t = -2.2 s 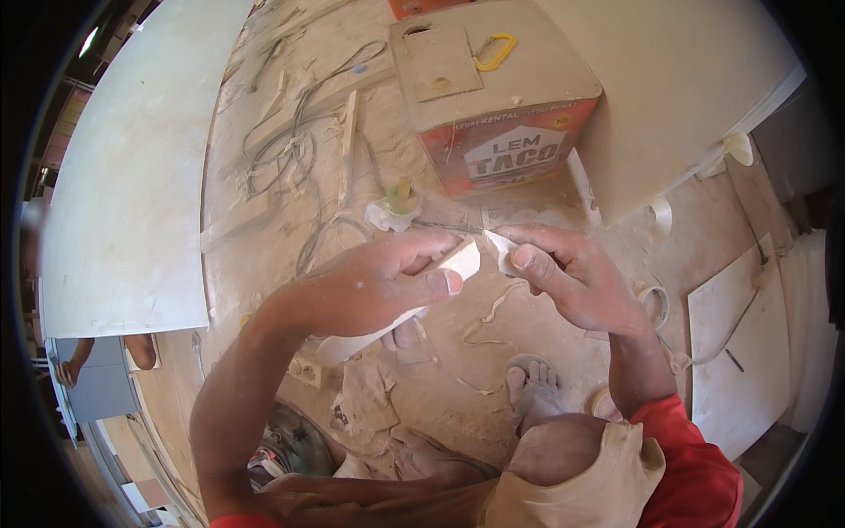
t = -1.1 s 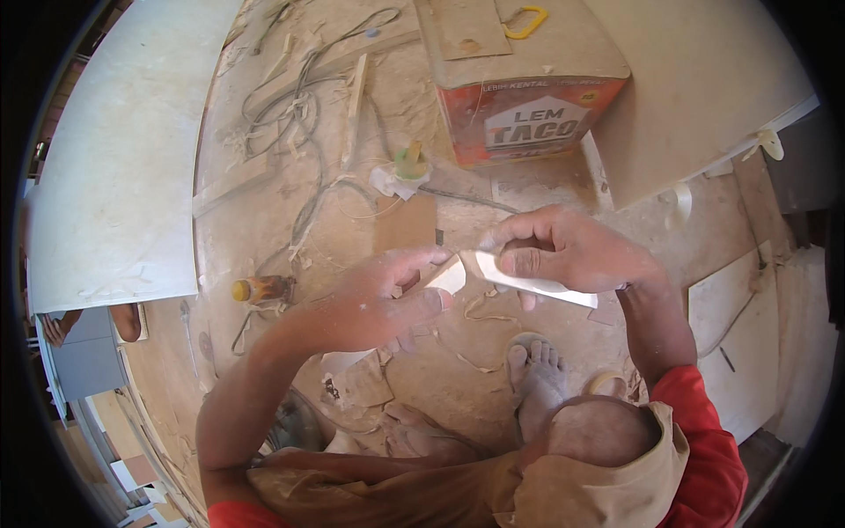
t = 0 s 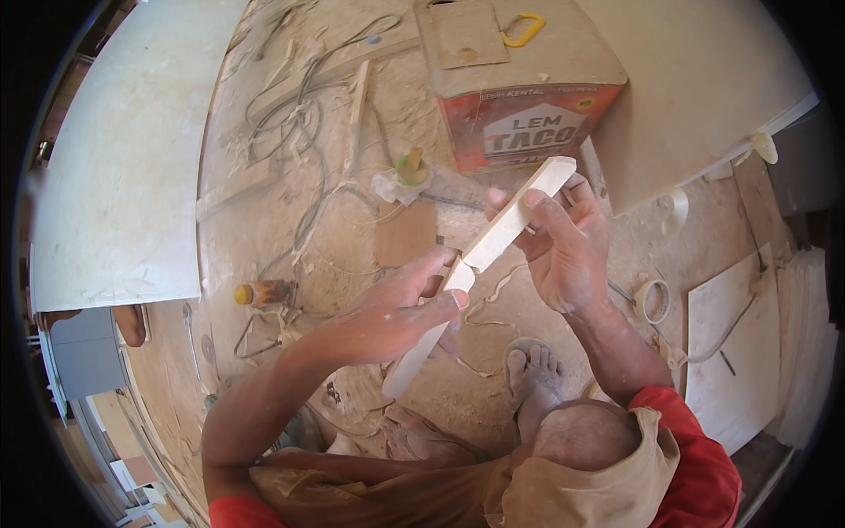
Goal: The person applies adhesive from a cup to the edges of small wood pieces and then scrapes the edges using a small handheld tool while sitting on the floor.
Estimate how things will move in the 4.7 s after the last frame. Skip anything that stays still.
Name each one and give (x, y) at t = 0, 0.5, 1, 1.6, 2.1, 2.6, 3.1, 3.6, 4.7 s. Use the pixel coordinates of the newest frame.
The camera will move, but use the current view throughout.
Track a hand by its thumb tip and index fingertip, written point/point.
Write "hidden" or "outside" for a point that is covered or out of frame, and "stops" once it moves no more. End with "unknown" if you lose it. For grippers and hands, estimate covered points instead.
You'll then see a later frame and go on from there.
longer white wood strip: (428, 333) (427, 333) (422, 286) (362, 196) (362, 193) (385, 198) (413, 185) (631, 177) (656, 161)
shorter white wood strip: (519, 214) (515, 214) (522, 209) (510, 219) (506, 223) (518, 231) (523, 231) (572, 216) (588, 203)
left hand: (468, 296)/(466, 274) (466, 297)/(466, 272) (422, 245)/(421, 225) (304, 181)/(307, 171) (303, 181)/(305, 165) (343, 183)/(322, 171) (409, 177)/(363, 160) (637, 195)/(622, 156) (677, 171)/(652, 132)
right hand: (535, 191)/(539, 177) (513, 198)/(512, 186) (520, 196)/(518, 184) (529, 209)/(525, 208) (518, 217)/(515, 212) (490, 221)/(492, 213) (504, 221)/(502, 208) (589, 213)/(577, 193) (616, 206)/(608, 183)

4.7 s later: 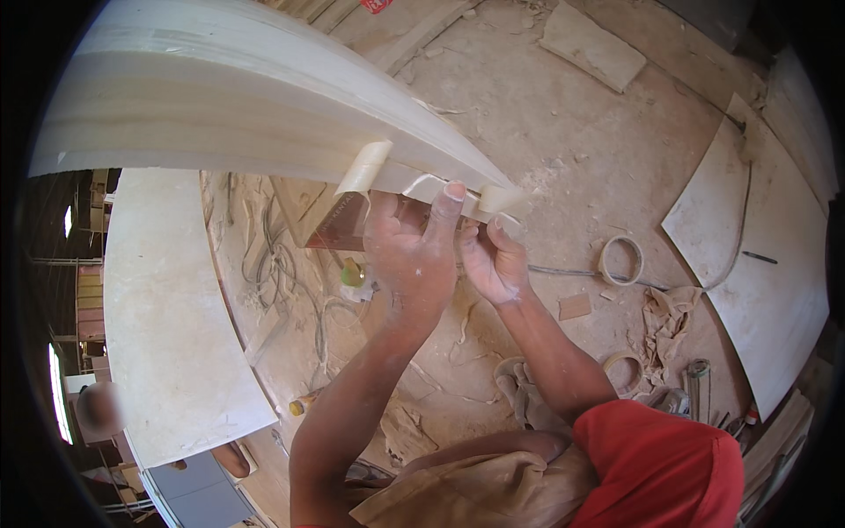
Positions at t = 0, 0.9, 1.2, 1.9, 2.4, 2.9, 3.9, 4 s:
longer white wood strip: (436, 193) (430, 190) (426, 189) (426, 190) (426, 191) (426, 191) (458, 171) (462, 171)
shorter white wood strip: (496, 216) (496, 220) (500, 222) (501, 222) (503, 221) (506, 218) (469, 326) (469, 326)
left hand: (456, 186)/(425, 164) (446, 177)/(419, 164) (443, 187)/(416, 166) (441, 185)/(418, 168) (451, 200)/(415, 166) (444, 187)/(416, 172) (430, 161)/(433, 138) (441, 158)/(445, 133)
right hand: (495, 217)/(486, 197) (492, 210)/(485, 188) (494, 210)/(487, 187) (493, 209)/(490, 185) (492, 209)/(486, 186) (489, 214)/(485, 190) (585, 314)/(585, 288) (591, 317)/(592, 291)

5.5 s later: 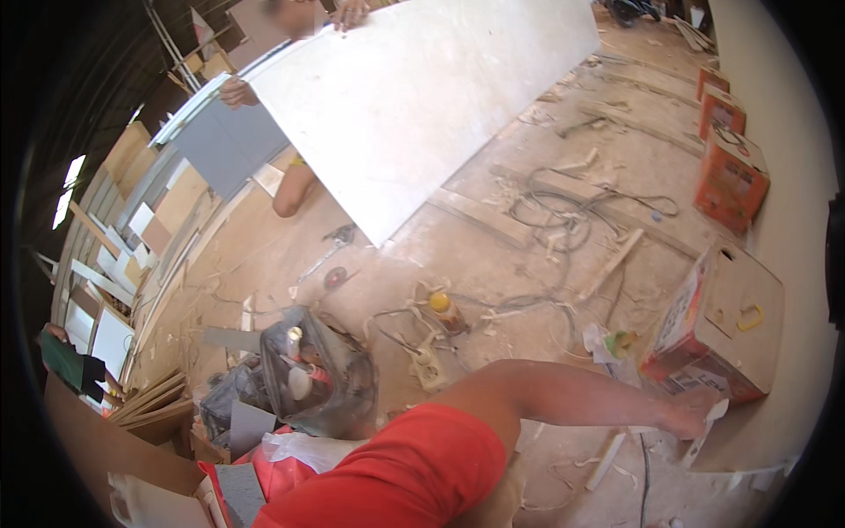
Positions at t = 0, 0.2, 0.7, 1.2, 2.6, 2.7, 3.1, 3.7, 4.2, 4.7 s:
longer white wood strip: (697, 442) (703, 445) (677, 462) (690, 469) (675, 474) (665, 471) (616, 367) (645, 464) hidden hidden
brown square board: hidden hidden (584, 379) (584, 379) (584, 379) (584, 379) (586, 377) (590, 373) (589, 409) (594, 418)
left hand: (696, 427)/(713, 408) (688, 444)/(707, 431) (680, 484)/(676, 446) (688, 489)/(691, 456) (702, 426)/(708, 436) (704, 414)/(710, 427) (607, 325)/(621, 322) (578, 405)/(574, 367) (566, 440)/(572, 400) (602, 371)/(598, 336)
right hand: (661, 520)/(666, 509) (665, 496)/(668, 485) (661, 472)/(659, 464) (663, 471)/(657, 466) (759, 428)/(785, 366) (710, 456)/(774, 367) (607, 455)/(658, 413) (638, 478)/(651, 471) (635, 338)/(640, 331) (634, 350)/(638, 350)

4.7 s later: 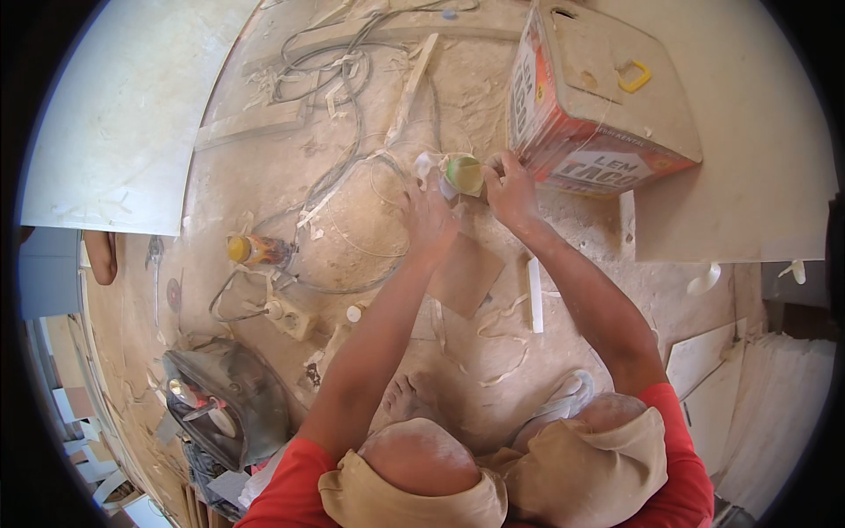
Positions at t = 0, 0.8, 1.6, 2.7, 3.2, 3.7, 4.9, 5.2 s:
green cup with paper wrap: (461, 174) (459, 242) (447, 237) (423, 239) (429, 249) stops
flat wooden glue spatula: (481, 170) (488, 227) (472, 251) (467, 284) (484, 310) (487, 287) (489, 302) (497, 277)
left hand: (460, 209)/(433, 174) (416, 249)/(428, 195) (411, 241)/(412, 192) (399, 243)/(398, 226) (407, 253)/(405, 237) (407, 253)/(405, 236) (401, 259)/(400, 250) (404, 261)/(407, 247)
right hand: (485, 169)/(490, 166) (509, 227)/(520, 216) (490, 252)/(491, 256) (484, 314)/(480, 306) (500, 313)/(503, 308) (506, 285)/(509, 285) (513, 301)/(515, 298) (534, 281)/(533, 283)

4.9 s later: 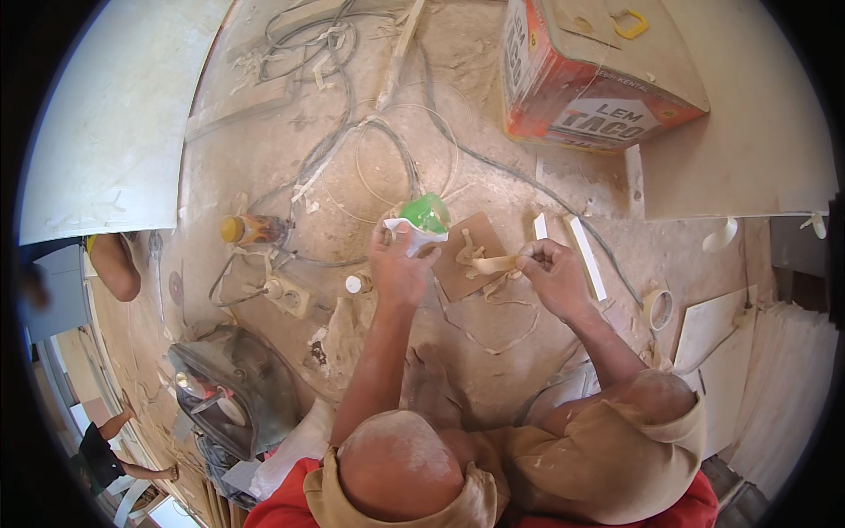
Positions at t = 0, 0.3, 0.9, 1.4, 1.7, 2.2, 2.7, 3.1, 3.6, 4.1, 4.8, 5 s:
green cup with paper wrap: (424, 218) (429, 217) (408, 175) (377, 184) (350, 191) (341, 195) (338, 187) stops
flat wooden glue spatula: (495, 265) (501, 238) (318, 188) stops
small plastic bottle: (360, 282) (360, 282) (360, 282) (360, 282) (360, 282) (386, 285) (418, 279) (502, 268) (491, 261) (487, 267) (495, 263) (495, 263)
small white bottle cap: (353, 284) (353, 284) (353, 284) (353, 284) (353, 284) (368, 288) (378, 276) (421, 259) (402, 288) (401, 282) stops
left hand: (400, 224)/(398, 216) (403, 226)/(405, 212) (382, 184)/(417, 172) (357, 166)/(358, 176) (342, 171)/(342, 179) (326, 230)/(301, 201) (386, 294)/(381, 267) (431, 254)/(422, 261) (409, 292)/(399, 282) (408, 286)/(397, 276) (411, 287)/(404, 268) (412, 286)/(405, 267)
right hand: (519, 263)/(521, 259) (540, 237)/(539, 239) (533, 232)/(521, 201) (533, 274)/(544, 248) (476, 293)/(476, 258) (400, 296)/(388, 262) (431, 303)/(424, 265) (508, 287)/(513, 251) (519, 271)/(511, 242) (530, 267)/(516, 242) stops

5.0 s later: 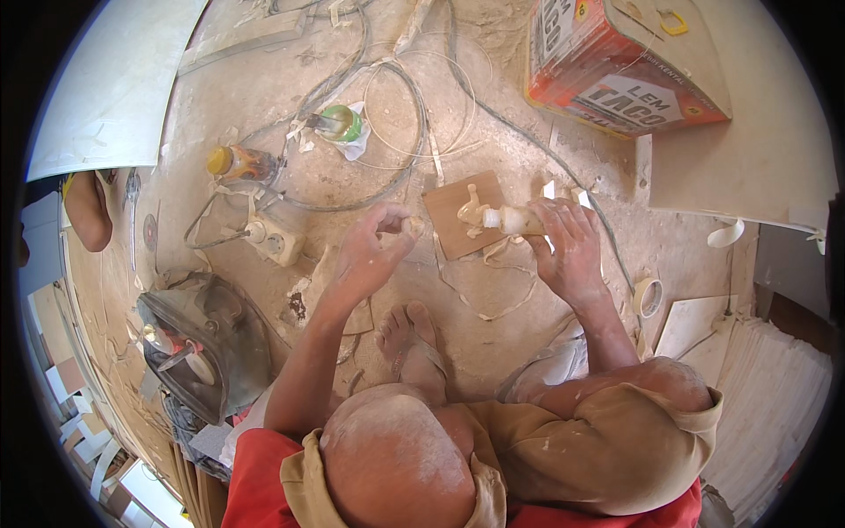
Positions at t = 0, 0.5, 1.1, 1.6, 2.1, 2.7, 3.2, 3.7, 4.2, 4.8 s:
small plastic bottle: (514, 220) (519, 223) (441, 264) (401, 241) (428, 267) (434, 257) (435, 259) (356, 236) (332, 224) (342, 219)
small white bottle cap: (413, 227) (422, 218) (413, 259) (366, 239) (410, 260) (397, 243) (399, 248) hidden hidden (334, 219)
left hand: (412, 237)/(405, 217) (421, 229)/(413, 206) (421, 268)/(417, 252) (383, 244)/(379, 235) (425, 277)/(419, 246) (407, 259)/(402, 236) (415, 258)/(410, 248) (366, 244)/(376, 233) (348, 229)/(343, 207) (445, 260)/(431, 195)
right hand: (535, 236)/(535, 204) (519, 244)/(530, 209) (463, 286)/(465, 250) (429, 273)/(429, 231) (455, 286)/(435, 275) (456, 268)/(453, 241) (454, 271)/(445, 251) (604, 288)/(608, 278) (599, 308)/(611, 296) (593, 301)/(596, 296)

